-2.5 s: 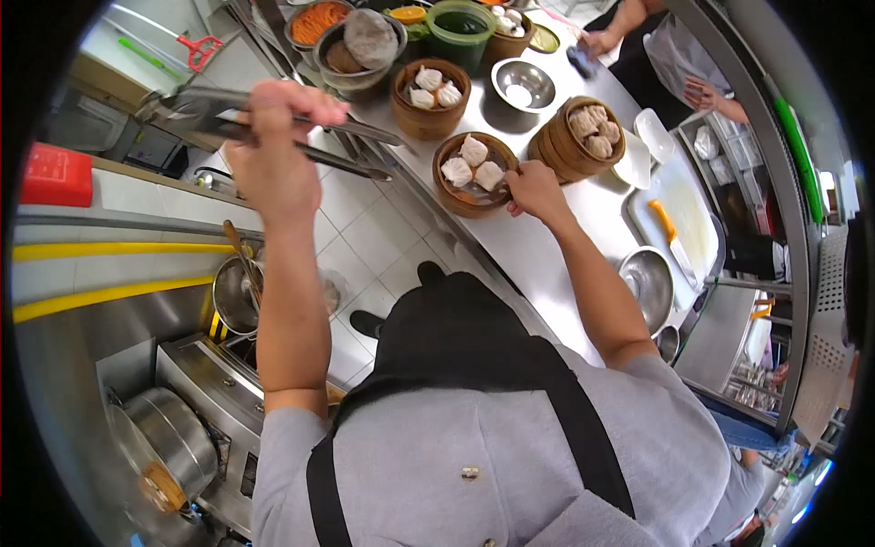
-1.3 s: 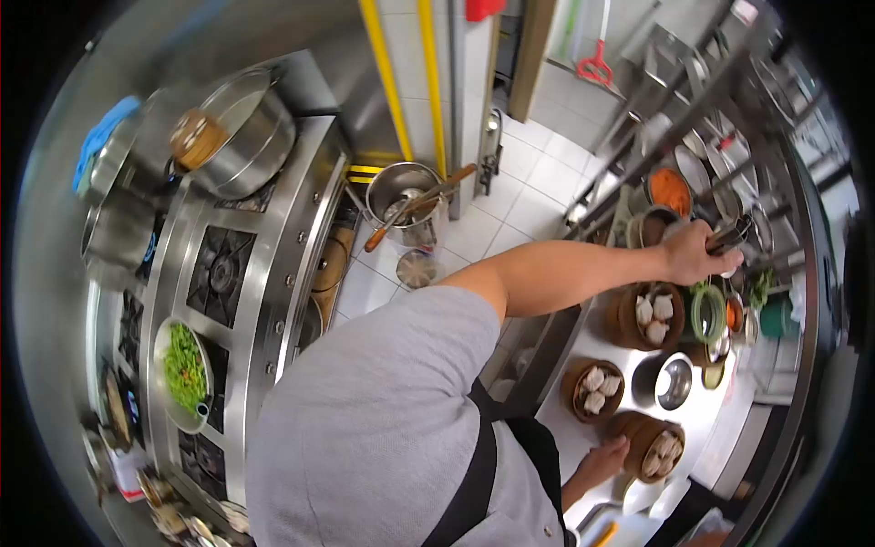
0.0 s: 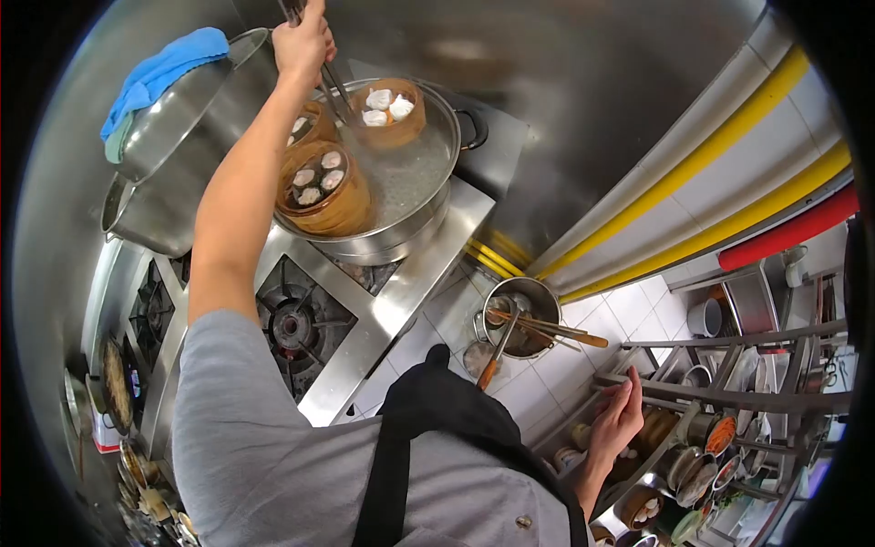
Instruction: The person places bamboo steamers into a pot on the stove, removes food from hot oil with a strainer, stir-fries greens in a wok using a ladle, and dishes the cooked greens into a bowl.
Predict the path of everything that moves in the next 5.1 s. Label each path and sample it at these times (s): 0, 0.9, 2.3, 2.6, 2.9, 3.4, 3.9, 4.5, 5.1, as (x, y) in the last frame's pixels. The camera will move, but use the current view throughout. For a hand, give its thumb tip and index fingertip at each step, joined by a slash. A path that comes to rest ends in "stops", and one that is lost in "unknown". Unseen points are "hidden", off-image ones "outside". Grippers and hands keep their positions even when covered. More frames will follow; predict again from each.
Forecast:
metal tongs: (317, 62) (349, 104) (694, 520) (664, 512) (659, 501) (660, 501) (688, 529) (700, 523) (680, 483)
bamboo steamer of three white dumplings: (387, 112) (407, 176) hidden hidden hidden hidden hidden hidden hidden
bamboo steamer of three white dumplings: hidden hidden (650, 522) (650, 522) (650, 522) (650, 522) (650, 522) (652, 525) (659, 476)
left hand: outside/(309, 31) (370, 55)/(347, 93) (704, 527)/(691, 527) (658, 513)/(667, 505) (648, 502)/(659, 496) (648, 506)/(658, 495) (697, 535)/(690, 533) (705, 528)/(688, 531) (807, 443)/(749, 472)
right hand: (628, 378)/(632, 362) (617, 361)/(621, 346) outside (651, 525)/(660, 516) (647, 517)/(651, 513) (649, 517)/(654, 509) outside outside outside

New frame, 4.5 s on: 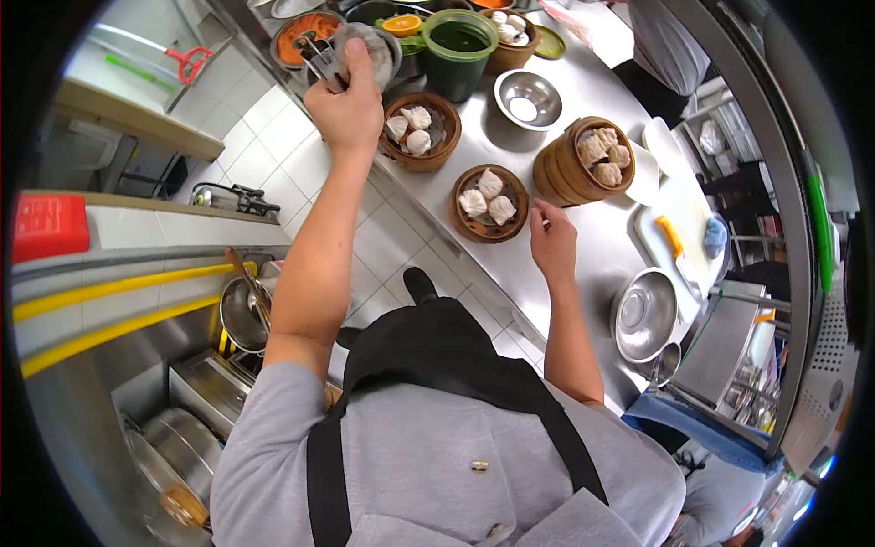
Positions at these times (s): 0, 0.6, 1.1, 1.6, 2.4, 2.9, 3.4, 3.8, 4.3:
metal tongs: (328, 71) (115, 464) (141, 530) (146, 517) (146, 510) (144, 511) (142, 539) outside outside
bamboo steamer of three white dumplings: (417, 131) (139, 415) (141, 498) (149, 484) (154, 480) (154, 481) hidden hidden hidden
bamboo steamer of white dumplings on carrot slices: (489, 202) (489, 200) (283, 285) (216, 334) (174, 348) (148, 379) (131, 459) (149, 468) (152, 465)
right hand: (534, 207)/(536, 196) (511, 185)/(527, 185) (287, 263)/(301, 261) (207, 319)/(217, 314) (157, 333)/(167, 326) (128, 365)/(135, 356) (115, 453)/(118, 442) (134, 455)/(137, 448) (114, 444)/(120, 437)

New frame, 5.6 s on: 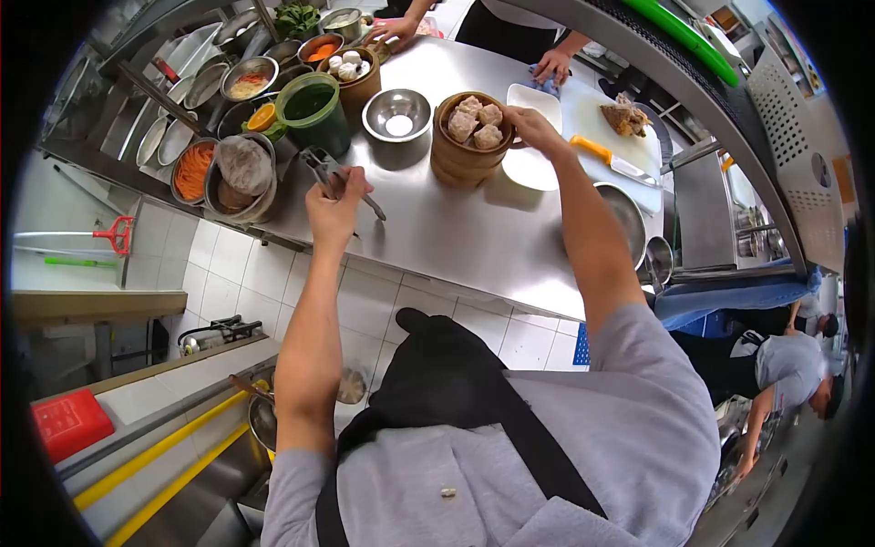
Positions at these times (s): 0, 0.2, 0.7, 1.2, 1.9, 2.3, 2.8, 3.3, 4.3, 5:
metal tongs: (335, 181) (273, 162) (300, 128) (352, 135) (169, 494) outside hidden outside hidden hidden
bamboo steamer of four pork dumplings: (473, 127) (450, 148) (422, 170) (423, 169) (198, 431) outside outside outside outside outside
bamboo steamer of four pork dumplings: hidden hidden hidden hidden (425, 178) (353, 203) (203, 457) (197, 530) outside outside
left hand: (354, 166)/(356, 173) (281, 129)/(294, 146) (330, 88)/(344, 108) (352, 74)/(367, 122) unknown
right hand: (502, 104)/(493, 115) (485, 124)/(480, 133) (460, 142)/(456, 153) (468, 141)/(459, 152) (443, 157)/(458, 164) (371, 150)/(390, 153) (188, 399)/(204, 397) (171, 485)/(182, 481) outside outside

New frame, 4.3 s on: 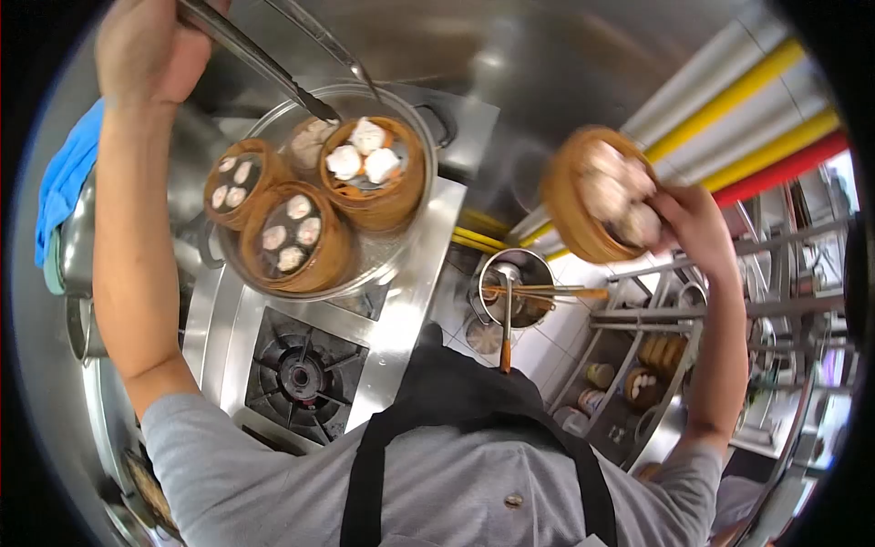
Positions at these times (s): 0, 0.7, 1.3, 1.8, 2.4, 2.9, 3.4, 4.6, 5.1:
metal tongs: (273, 48) (323, 75) (217, 79) (230, 82) (240, 87) (229, 40) (685, 364) (725, 386) (500, 170)
bamboo steamer of four pork dumplings: (603, 194) (449, 145) (297, 95) (301, 122) (313, 125) hidden hidden (314, 130) (314, 130)
bamboo steamer of four pork dumplings: (655, 483) (655, 483) (655, 483) (655, 483) (655, 483) (655, 483) (655, 483) (666, 312) (538, 199)
right hand: (658, 193)/(651, 211) (504, 112)/(512, 137) (518, 77)/(520, 99) (579, 118)/(575, 133) (609, 124)/(602, 139) (704, 324)/(691, 317) (661, 501)/(659, 500) (706, 319)/(695, 324) unknown

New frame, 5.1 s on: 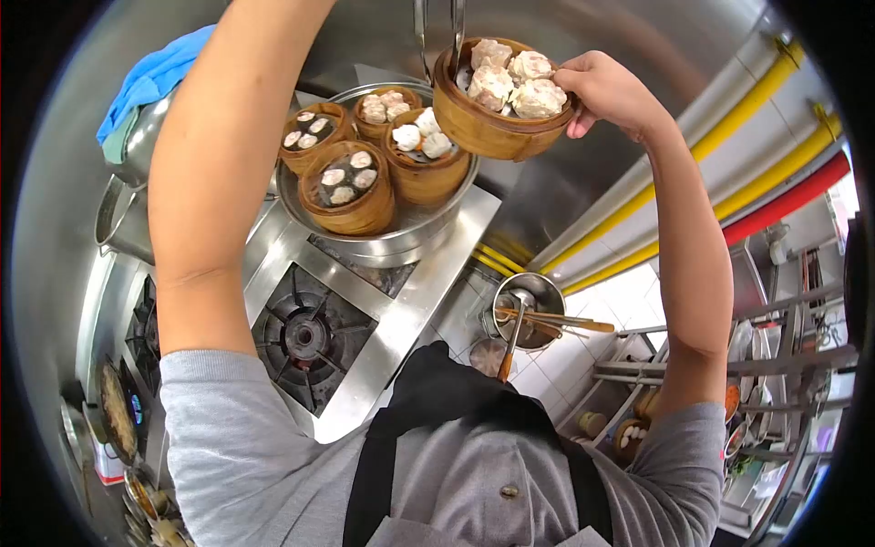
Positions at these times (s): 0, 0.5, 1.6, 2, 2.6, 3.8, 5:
metal tongs: (525, 101) (337, 6) (365, 42) (540, 282) (511, 339) hidden hidden
bamboo steamer of four pork dumplings: (560, 182) (390, 50) (384, 94) (384, 94) (384, 94) (384, 94) hidden
domed steel pot lid: (141, 137) (141, 137) (141, 137) (141, 137) (141, 137) (217, 88) (344, 181)
blue cloth: (148, 79) (148, 79) (148, 79) (148, 79) (148, 79) outside (380, 92)

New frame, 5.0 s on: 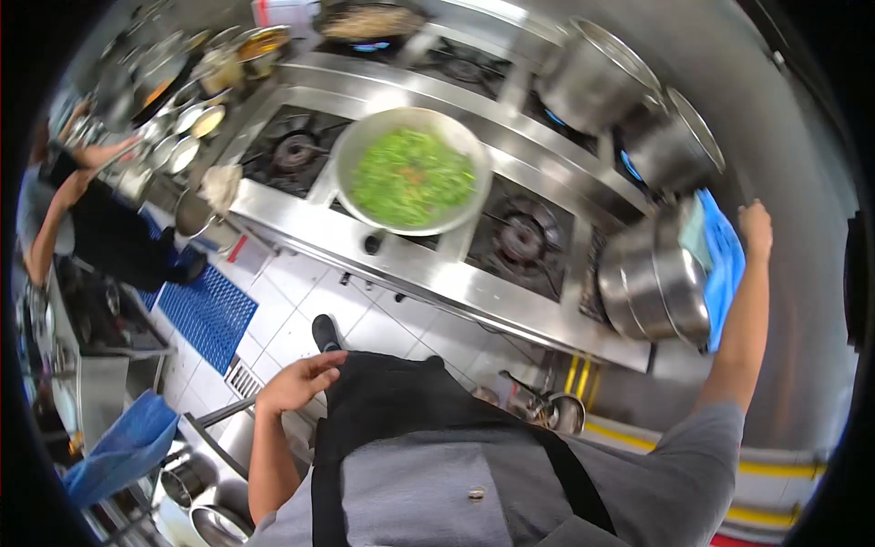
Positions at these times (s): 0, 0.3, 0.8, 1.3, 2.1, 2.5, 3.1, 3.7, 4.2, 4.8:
wire strainer with wooden handle: hidden outside outside outside outside (333, 19) (328, 21) outside outside outside
left hand: (334, 368)/(341, 350) (199, 301)/(206, 283) (155, 266)/(161, 261) (146, 290)/(151, 287) (216, 238)/(224, 242) (309, 239)/(318, 240) (316, 242)/(320, 243) (318, 247)/(322, 248) (302, 251)/(308, 255) (229, 260)/(232, 264)
right hand: (741, 203)/(751, 197) outside outside outside (334, 18)/(335, 21) (330, 26)/(328, 28) (339, 33)/(337, 36) (350, 34)/(350, 38) (307, 30)/(313, 35) (278, 41)/(301, 30)

